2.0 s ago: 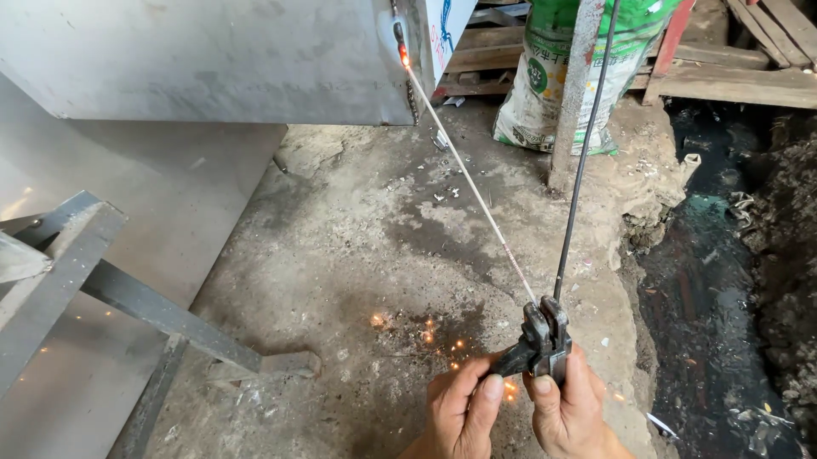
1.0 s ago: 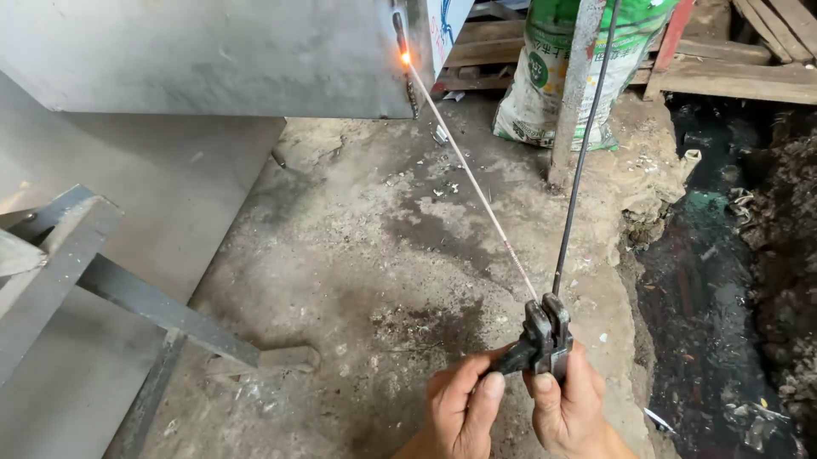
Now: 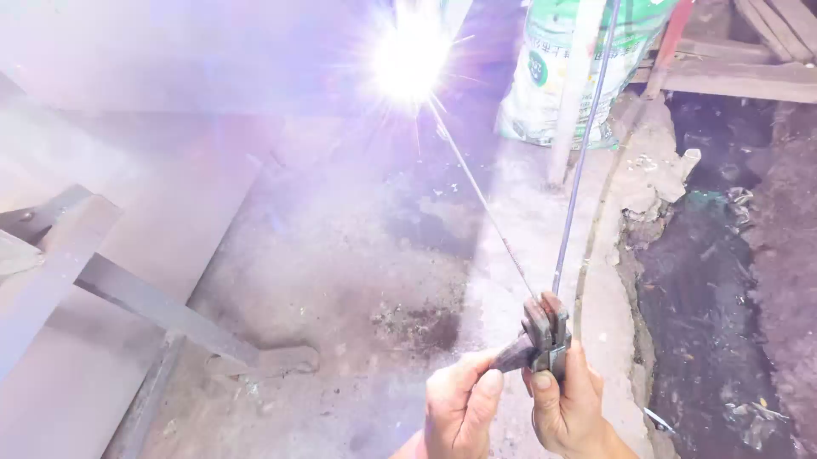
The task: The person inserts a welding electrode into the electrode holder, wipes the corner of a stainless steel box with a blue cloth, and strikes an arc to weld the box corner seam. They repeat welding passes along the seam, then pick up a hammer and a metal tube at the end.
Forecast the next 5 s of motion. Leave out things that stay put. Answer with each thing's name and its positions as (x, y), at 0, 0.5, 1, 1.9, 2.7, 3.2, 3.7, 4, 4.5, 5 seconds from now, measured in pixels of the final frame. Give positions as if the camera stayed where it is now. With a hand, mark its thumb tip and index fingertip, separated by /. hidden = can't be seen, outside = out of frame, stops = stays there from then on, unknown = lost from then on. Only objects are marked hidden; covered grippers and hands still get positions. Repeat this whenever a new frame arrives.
right hand: (538, 370)/(542, 329) (537, 370)/(539, 346) (536, 370)/(538, 338) (537, 365)/(539, 327) (538, 370)/(543, 321) (537, 374)/(539, 348) stops

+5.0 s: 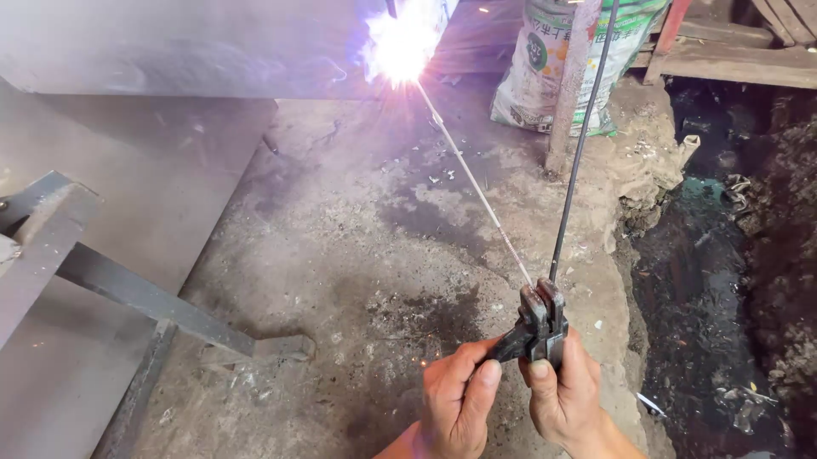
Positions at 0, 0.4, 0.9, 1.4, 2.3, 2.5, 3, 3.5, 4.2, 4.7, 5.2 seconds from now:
black electrode holder: (543, 323) (598, 302) (630, 264) (648, 216) (595, 210) (614, 200) (602, 229) (618, 195) (612, 180) (616, 175) (608, 181)
thin welding electrode: (467, 171) (554, 117) (605, 86) (587, 56) (567, 49) (581, 41) (539, 68) (534, 50) (539, 50) stops
blue cloth: hidden hidden outside (336, 68) (411, 267) (407, 267) (404, 240) (407, 275) (409, 280) (418, 306) (401, 240)
left hand: (490, 365)/(506, 337) (449, 297)/(456, 273) outside (359, 106)/(372, 74) (431, 301)/(432, 280) (432, 301)/(427, 290) (422, 275)/(420, 259) (437, 297)/(432, 287) (433, 306)/(432, 295) (451, 327)/(447, 327) (420, 272)/(416, 265)
right hand: (535, 361)/(534, 333) (590, 335)/(580, 289) (619, 283)/(595, 256) (646, 241)/(606, 270) (579, 229)/(557, 245) (596, 228)/(571, 249) (589, 266)/(571, 281) (613, 232)/(580, 260) (603, 216)/(575, 253) (603, 209)/(572, 246) (594, 215)/(569, 246)

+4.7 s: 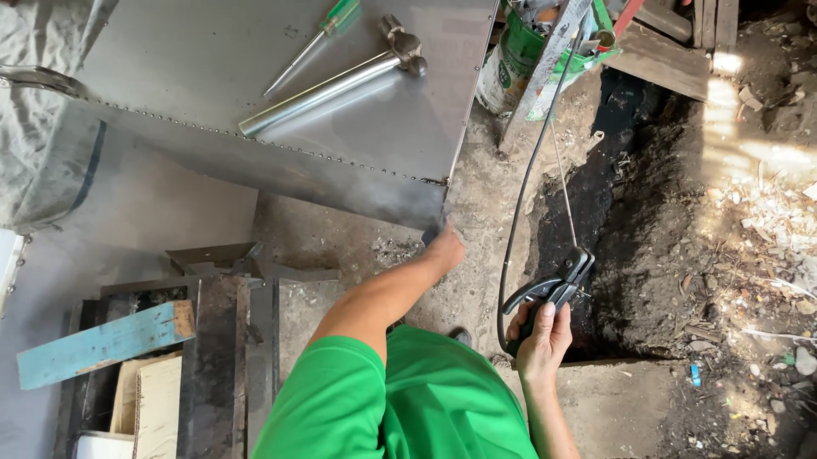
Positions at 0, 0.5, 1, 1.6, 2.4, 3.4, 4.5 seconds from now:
black electrode holder: (563, 283) (560, 282) (567, 293) (564, 301) (579, 322) (525, 334) (525, 349)
thin welding electrode: (563, 181) (561, 173) (580, 189) (572, 199) (599, 218) (521, 215) (517, 234)
blue cloth: (433, 233) (436, 211) (434, 207) (439, 208) (415, 208) (574, 133) (574, 133)
left hand: (454, 253)/(450, 249) (446, 240)/(443, 230) (439, 239)/(435, 235) (438, 240)/(438, 226) (428, 230)/(425, 224) (493, 292)/(487, 291) (511, 361)/(517, 352)
right hand: (550, 305)/(534, 306) (546, 304)/(534, 304) (555, 312)/(541, 307) (552, 321)/(541, 311) (566, 344)/(553, 334) (524, 361)/(509, 340) (520, 370)/(504, 351)

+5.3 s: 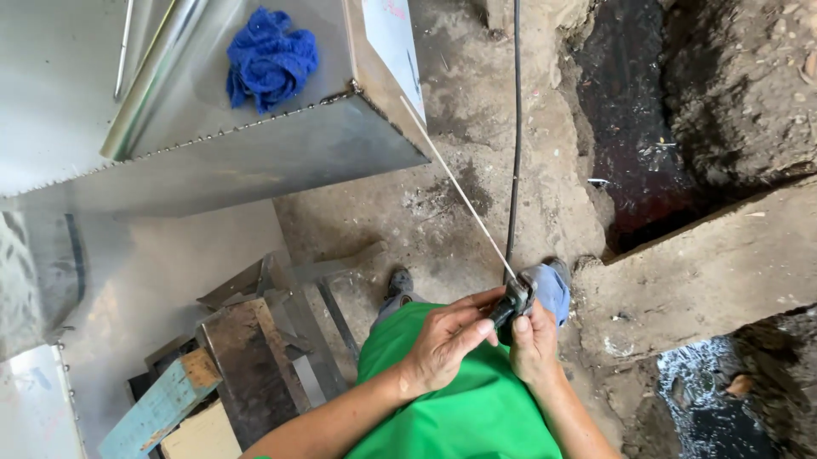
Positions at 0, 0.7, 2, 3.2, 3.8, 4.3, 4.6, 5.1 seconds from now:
black electrode holder: (513, 302) (507, 299) (508, 307) (509, 306) (507, 320) (505, 328) (501, 336) (503, 335)
thin welding electrode: (458, 187) (436, 200) (438, 207) (440, 206) (430, 206) (433, 206) (448, 203) (457, 203)
left hand: (487, 326)/(493, 340) (489, 326)/(489, 345) (488, 334)/(489, 352) (488, 335)/(488, 353) (484, 347)/(485, 355) (477, 351)/(480, 359) (471, 353)/(481, 356) (470, 350)/(475, 358)
right hand: (521, 322)/(503, 303) (510, 318)/(497, 307) (511, 328)/(493, 306) (512, 326)/(495, 306) (508, 345)/(500, 311) (505, 352)/(507, 323) (496, 360)/(510, 322) (493, 356)/(508, 326)

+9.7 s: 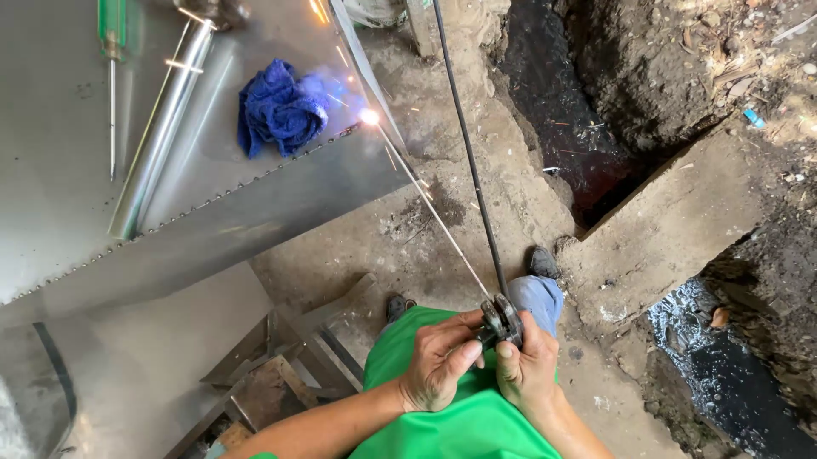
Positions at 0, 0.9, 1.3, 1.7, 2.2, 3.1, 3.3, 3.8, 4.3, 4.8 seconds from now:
thin welding electrode: (433, 209) (433, 216) (441, 218) (421, 225) (417, 230) (417, 233) (417, 237) (417, 237) (414, 240) (417, 244)
left hand: (476, 347)/(478, 359) (478, 353)/(479, 366) (487, 337)/(490, 356) (483, 341)/(482, 362) (481, 344)/(480, 366) (482, 347)/(481, 369) (481, 351)/(483, 371) (480, 350)/(480, 371) (480, 353)/(480, 374) (481, 357)/(479, 379)
right hand: (499, 347)/(505, 327) (501, 350)/(499, 322) (514, 325)/(502, 322) (505, 333)/(486, 322) (503, 336)/(483, 318) (502, 339)/(481, 322) (505, 339)/(485, 317) (501, 341)/(481, 322) (501, 345)/(482, 332) (502, 347)/(482, 338)

